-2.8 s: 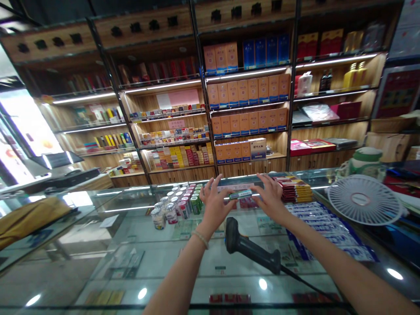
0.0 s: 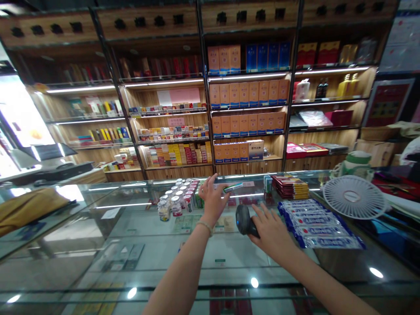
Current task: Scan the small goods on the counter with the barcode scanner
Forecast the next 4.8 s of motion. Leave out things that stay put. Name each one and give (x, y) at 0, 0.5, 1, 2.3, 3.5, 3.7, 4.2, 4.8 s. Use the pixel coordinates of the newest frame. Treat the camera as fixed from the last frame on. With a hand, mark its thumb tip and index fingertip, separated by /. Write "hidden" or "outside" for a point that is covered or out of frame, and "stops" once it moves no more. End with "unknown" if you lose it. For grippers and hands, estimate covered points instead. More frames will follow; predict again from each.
black handheld barcode scanner: (251, 226) (251, 231) (256, 237) stops
small teal gum box: (233, 187) (233, 187) (232, 186) (255, 173) (269, 180) (270, 184) (271, 186) (270, 183)
left hand: (228, 193)/(228, 187) (228, 193)/(228, 187) (227, 192)/(227, 186) (256, 181)/(253, 178) (273, 197)/(267, 192) (270, 192)/(266, 180) (269, 188)/(269, 183) (268, 183)/(268, 179)
right hand: (251, 232)/(251, 223) (243, 243)/(249, 226) (248, 195)/(244, 185) (262, 170)/(259, 168) (275, 186)/(274, 184) (275, 187)/(274, 182) (277, 185)/(275, 183) (275, 185)/(274, 180)

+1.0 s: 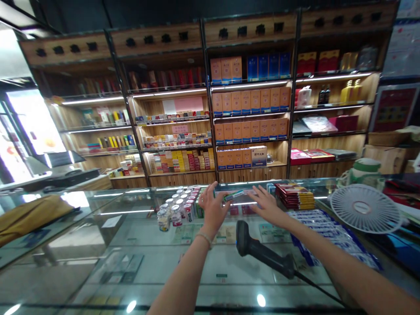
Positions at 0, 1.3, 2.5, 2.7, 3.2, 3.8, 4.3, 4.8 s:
small teal gum box: (234, 195) (258, 181) (272, 188) (273, 192) (274, 195) (274, 191) (273, 193) (273, 197)
left hand: (228, 201)/(228, 195) (258, 189)/(255, 186) (277, 207)/(271, 201) (274, 201)/(270, 188) (273, 197)/(273, 191) (271, 191)/(271, 187) (271, 191)/(271, 183) (271, 194)/(270, 176)
right hand: (251, 205)/(247, 193) (265, 179)/(261, 176) (279, 195)/(278, 193) (279, 195)/(278, 190) (281, 194)/(279, 192) (279, 193)/(277, 188) (278, 194)/(277, 187) (277, 192)/(277, 179)

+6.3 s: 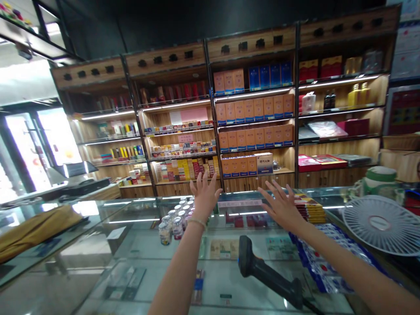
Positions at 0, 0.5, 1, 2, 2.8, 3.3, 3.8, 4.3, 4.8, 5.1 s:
small teal gum box: (216, 203) (216, 203) (216, 203) (225, 204) (256, 214) (259, 218) (257, 214) (257, 213) (252, 209) (248, 208)
left hand: (220, 189)/(216, 175) (210, 193)/(208, 182) (213, 204)/(213, 198) (222, 204)/(221, 201) (252, 215)/(252, 210) (257, 223)/(256, 216) (254, 221)/(251, 215) (250, 218)/(250, 211) (244, 215)/(245, 209) (241, 213)/(241, 207)
right hand: (261, 203)/(258, 189) (232, 195)/(230, 184) (221, 206)/(218, 197) (227, 203)/(227, 200) (261, 213)/(259, 208) (263, 220)/(261, 214) (268, 212)/(265, 208) (270, 214)/(266, 209) (267, 214)/(265, 201) (256, 252)/(256, 227)

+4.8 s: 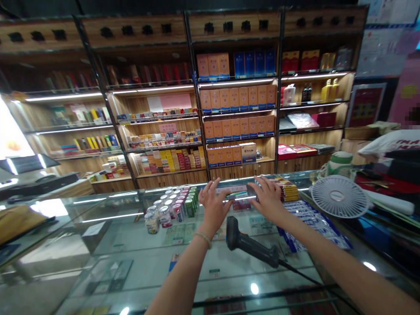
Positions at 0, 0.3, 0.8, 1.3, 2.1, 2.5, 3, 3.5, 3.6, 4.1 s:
black handheld barcode scanner: (248, 245) (248, 245) (245, 242) (246, 222) (248, 227) (243, 232) (244, 241) (250, 249) stops
small teal gum box: (237, 194) (233, 194) (233, 192) (230, 192) stops
right hand: (251, 197)/(249, 186) (240, 231)/(241, 209) (241, 249)/(243, 234) (247, 235)/(246, 223) (251, 238)/(247, 226) (244, 240)/(243, 227) (239, 252)/(243, 236) (243, 219)/(243, 206) (245, 209)/(244, 195) (239, 200)/(237, 187)

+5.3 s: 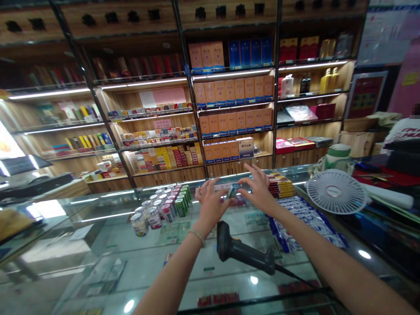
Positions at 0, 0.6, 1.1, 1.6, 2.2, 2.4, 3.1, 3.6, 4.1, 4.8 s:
small teal gum box: (234, 191) (250, 185) (255, 182) (257, 185) (258, 185) (258, 186) (258, 188) (257, 190) hidden hidden
left hand: (231, 199)/(229, 195) (246, 191)/(244, 183) (252, 188)/(252, 183) (253, 190)/(255, 184) (254, 188)/(255, 183) (254, 187)/(254, 183) (254, 186)/(255, 180) (254, 188)/(252, 170) (242, 181)/(240, 167) (198, 188)/(197, 174)
right hand: (238, 188)/(238, 185) (253, 182)/(254, 181) (258, 186)/(259, 185) (261, 187)/(261, 185) (262, 186)/(262, 184) (262, 186)/(261, 183) (263, 184)/(261, 181) (261, 188)/(260, 172) (251, 184)/(250, 171) (217, 188)/(215, 176)

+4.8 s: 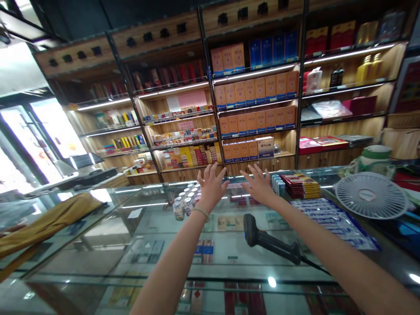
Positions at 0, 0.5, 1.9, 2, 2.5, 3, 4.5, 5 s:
small green gum pack: (210, 198) (210, 198) (210, 198) (211, 202) (219, 196) (240, 192) (252, 194) (247, 192)
left hand: (227, 182)/(226, 170) (205, 185)/(205, 177) (207, 202)/(206, 200) (207, 202)/(206, 200) (217, 199)/(215, 195) (236, 194)/(237, 189) (245, 197)/(244, 192) (240, 196)/(240, 192)
right hand: (243, 183)/(241, 172) (222, 188)/(221, 177) (213, 201)/(214, 197) (213, 200)/(214, 197) (222, 197)/(223, 193) (244, 193)/(241, 187) (262, 193)/(258, 189) (257, 197)/(255, 186)

